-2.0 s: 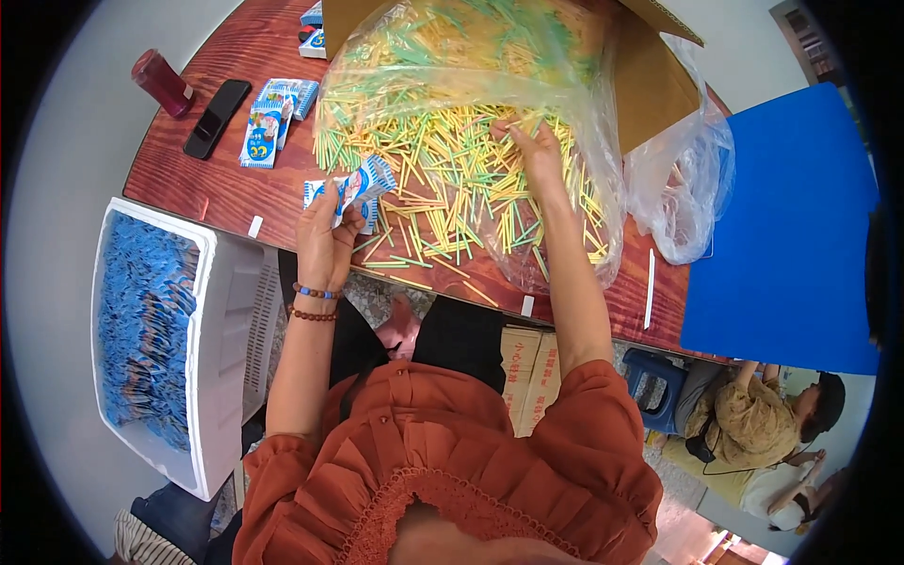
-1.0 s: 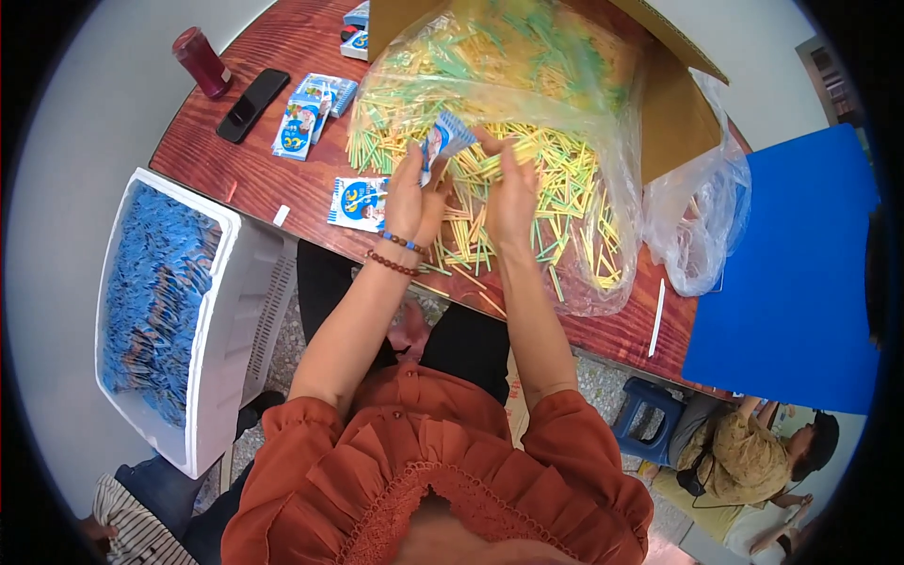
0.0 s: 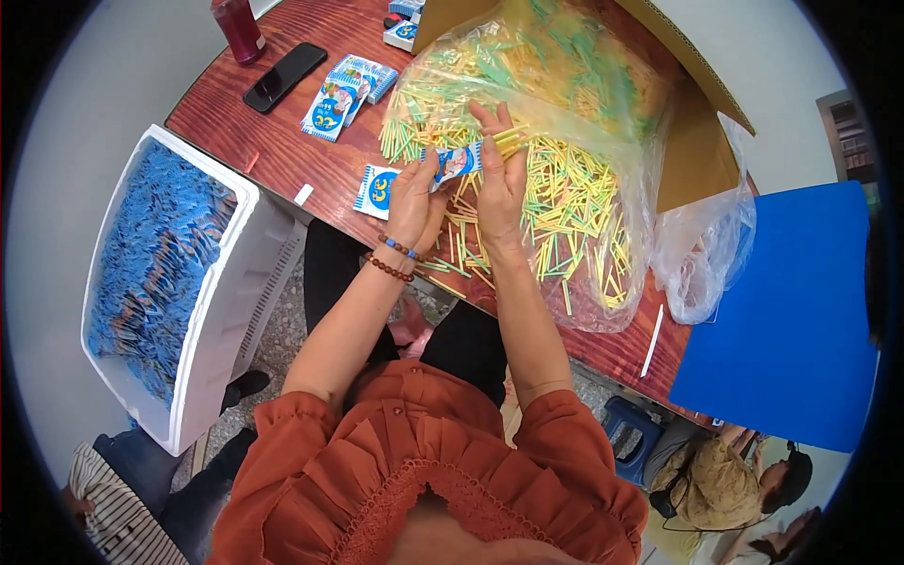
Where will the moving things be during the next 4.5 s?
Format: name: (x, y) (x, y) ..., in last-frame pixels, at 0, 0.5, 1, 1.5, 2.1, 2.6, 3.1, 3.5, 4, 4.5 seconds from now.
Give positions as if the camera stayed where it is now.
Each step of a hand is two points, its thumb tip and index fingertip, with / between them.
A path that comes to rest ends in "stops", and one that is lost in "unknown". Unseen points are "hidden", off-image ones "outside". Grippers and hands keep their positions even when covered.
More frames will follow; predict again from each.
blue and white candy packet: (455, 162) (477, 145) (412, 115) (331, 123) stops
blue and white candy packet: (384, 192) (384, 192) (384, 192) (384, 192) (416, 175) (436, 190) (439, 181) (444, 188) (453, 208) (429, 191)
left hand: (429, 150)/(445, 152) (444, 135)/(464, 133) (371, 125)/(384, 118) (308, 125)/(310, 126) (396, 158)/(395, 147) (422, 172)/(427, 176) (412, 167)/(423, 184) (418, 169)/(430, 179) (424, 183)/(435, 199) (396, 176)/(413, 189)
right hand: (501, 136)/(481, 118) (514, 118)/(509, 92) (431, 106)/(426, 108) (371, 115)/(385, 108) (437, 165)/(435, 163) (458, 178)/(455, 184) (480, 202)/(486, 179) (465, 219)/(478, 190) (463, 234)/(458, 214) (510, 181)/(538, 189)

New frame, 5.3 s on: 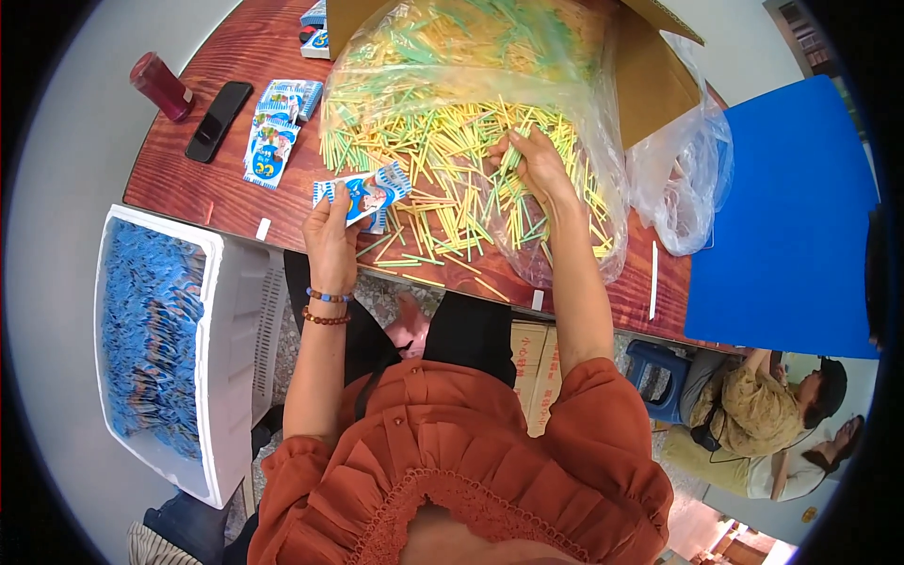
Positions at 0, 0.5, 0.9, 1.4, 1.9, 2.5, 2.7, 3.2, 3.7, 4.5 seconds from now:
blue and white candy packet: (371, 192) (376, 185) (407, 174) (412, 168) (415, 172) (408, 166) (420, 168) (424, 138) (415, 112) (268, 155)
bunch of yellow and green candy straws: (514, 153) (501, 155) (516, 138) (523, 131) (474, 140) (465, 152) (471, 153) hidden hidden hidden
left hand: (338, 188)/(357, 190) (348, 182)/(362, 184) (380, 171)/(397, 179) (384, 165)/(399, 170) (388, 167)/(404, 171) (382, 165)/(399, 166) (389, 165)/(405, 166) (401, 135)/(415, 133) (385, 129)/(396, 117) (253, 174)/(253, 178)
right hand: (511, 131)/(506, 135) (496, 150)/(492, 148) (538, 121)/(533, 119) (506, 117)/(506, 111) (482, 121)/(473, 121) (488, 138)/(478, 129) (483, 145)/(473, 137) (463, 104)/(459, 86) (441, 107)/(430, 96) (311, 132)/(323, 120)

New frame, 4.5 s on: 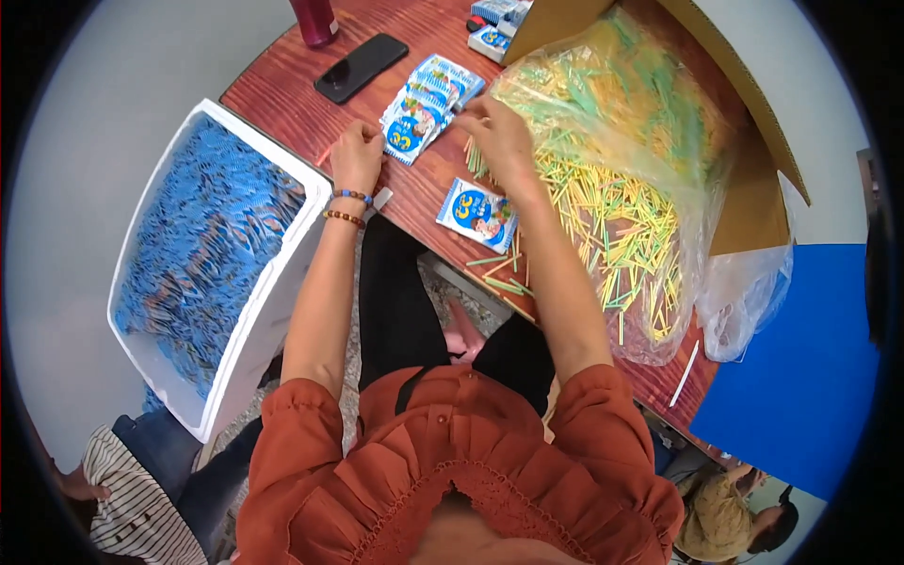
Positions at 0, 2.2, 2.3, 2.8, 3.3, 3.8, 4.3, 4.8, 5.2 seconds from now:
blue and white candy packet: (477, 215) (552, 216) (555, 216) (547, 207) (539, 202) (564, 208) (556, 195) (551, 194) (626, 200)
bunch of yellow candy straws: hidden hidden hidden hidden hidden (627, 209) (616, 201) (616, 206) (572, 243)
left hand: (378, 135)/(375, 138) (519, 184)/(527, 205) (517, 183)/(525, 203) (505, 180)/(517, 195) (498, 179)/(509, 190) (518, 184)/(531, 198) (508, 178)/(521, 190) (505, 180)/(516, 193) (573, 160)/(580, 176)
right hand: (462, 124)/(474, 117) (553, 236)/(552, 216) (582, 235)/(581, 217) (615, 208)/(618, 189) (634, 201)/(638, 190) (640, 201)/(631, 194) (613, 204)/(613, 202) (610, 205)/(607, 203) (577, 232)/(563, 217)

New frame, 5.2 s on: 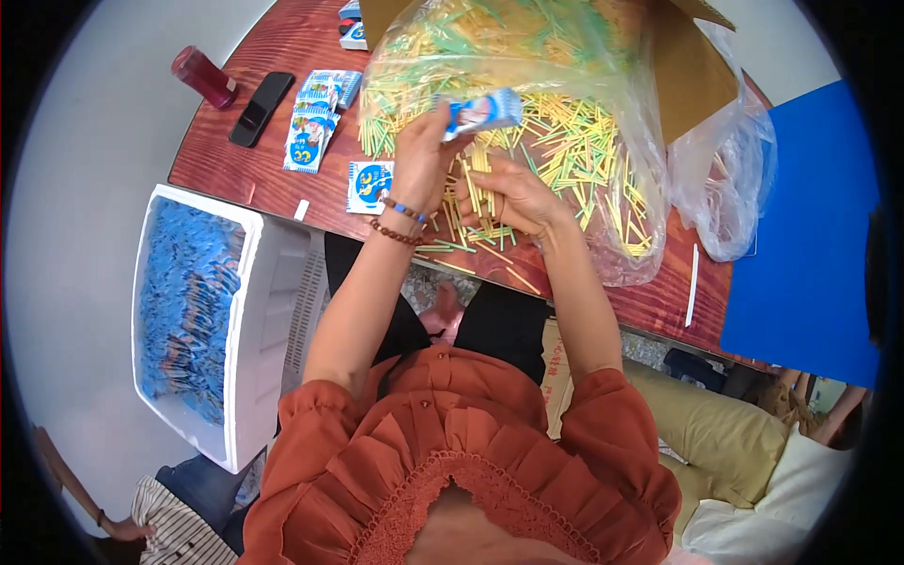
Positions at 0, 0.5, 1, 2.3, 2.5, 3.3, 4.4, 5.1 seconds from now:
blue and white candy packet: (480, 113) (441, 126) (434, 138) (301, 147) (303, 154) (306, 148) stops
blue and white candy packet: (374, 186) (374, 186) (374, 186) (374, 186) (374, 186) (407, 167) (421, 166) (441, 185)
bunch of yellow candy straws: (479, 184) (552, 128) (499, 119) hidden hidden hidden hidden hidden
left hand: (437, 105)/(455, 116) (409, 131)/(432, 129) (403, 135)/(430, 129) (292, 173)/(298, 171) (294, 173)/(301, 172) (389, 152)/(390, 148) (393, 151)/(410, 165) (419, 159)/(435, 171)
right hand: (478, 171)/(460, 163) (555, 119)/(536, 107) (489, 109)/(472, 98) (316, 130)/(327, 116) (332, 128)/(345, 116) (426, 155)/(426, 154) (480, 155)/(471, 165) (461, 196)/(446, 189)

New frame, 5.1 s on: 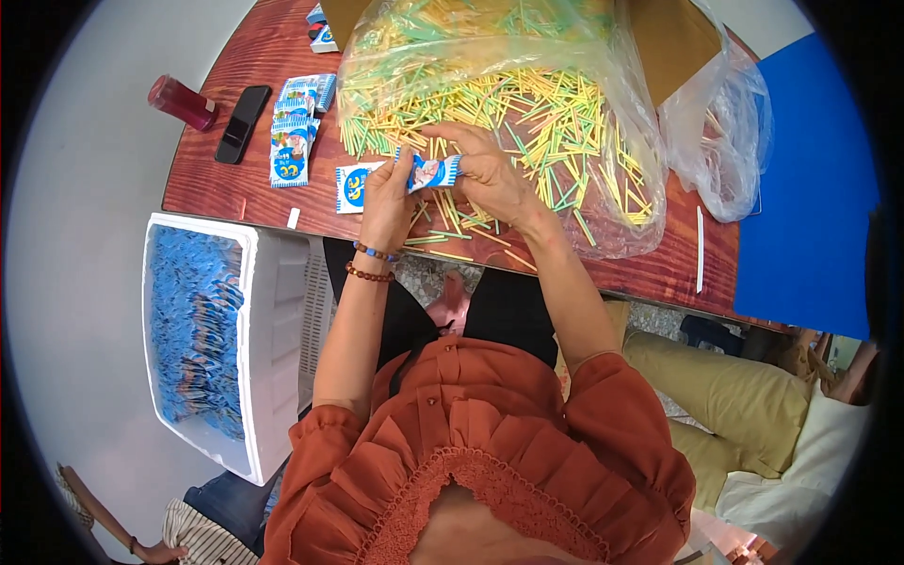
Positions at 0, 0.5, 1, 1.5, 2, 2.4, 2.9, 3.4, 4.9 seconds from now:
blue and white candy packet: (428, 172) (435, 167) (439, 169) (450, 161) (441, 172) (440, 162) (417, 163) (410, 162) (415, 150)
left hand: (403, 149)/(421, 160) (407, 148)/(425, 158) (410, 151)/(427, 159) (428, 144)/(449, 160) (417, 151)/(435, 166) (405, 147)/(421, 158) (388, 153)/(408, 159) (382, 154)/(408, 161) (390, 146)/(410, 155)
right hand: (450, 182)/(433, 176) (448, 193)/(436, 173) (458, 186)/(444, 168) (462, 190)/(457, 170) (459, 188)/(456, 179) (564, 132)/(548, 122) (582, 128)/(577, 118) (553, 148)/(525, 115) (543, 85)/(528, 86)

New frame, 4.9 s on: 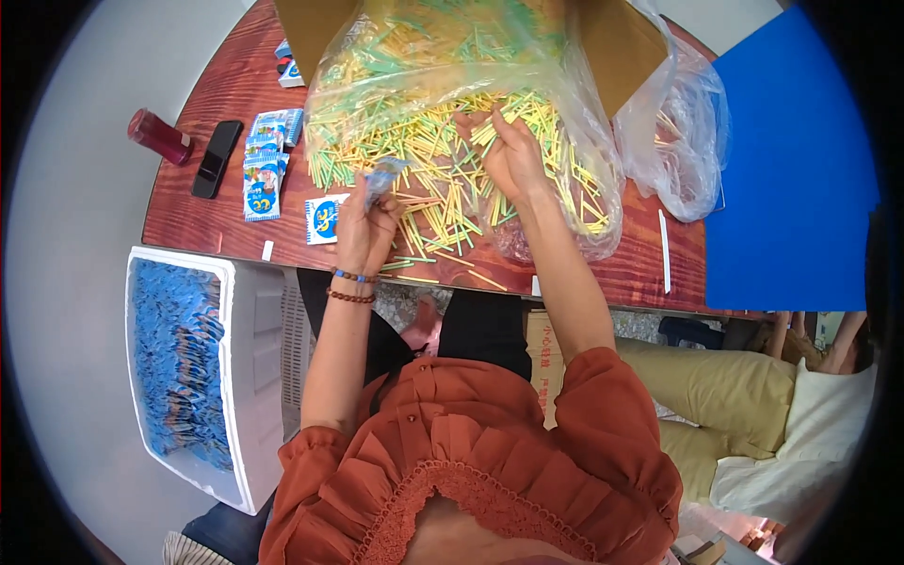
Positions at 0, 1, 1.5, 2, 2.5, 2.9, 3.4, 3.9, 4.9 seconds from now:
blue and white candy packet: (381, 179) (393, 178) (390, 166) (389, 166) (379, 165) (371, 166) (362, 172) (337, 174) (268, 202)
bunch of yellow and green candy straws: (493, 129) (431, 148) (405, 143) hidden hidden hidden hidden hidden hidden
left hand: (357, 177)/(377, 184) (368, 171)/(389, 168) (364, 163)/(385, 159) (362, 162)/(384, 159) (356, 161)/(373, 155) (342, 177)/(362, 165) (331, 194)/(347, 167) (317, 189)/(324, 169) (246, 225)/(241, 225)
right hand: (500, 110)/(486, 112) (426, 143)/(408, 126) (414, 118)/(392, 112) (418, 112)/(390, 89) (436, 104)/(471, 68) (465, 90)/(466, 79) (380, 172)/(377, 167) (341, 168)/(340, 162) (273, 183)/(277, 178)

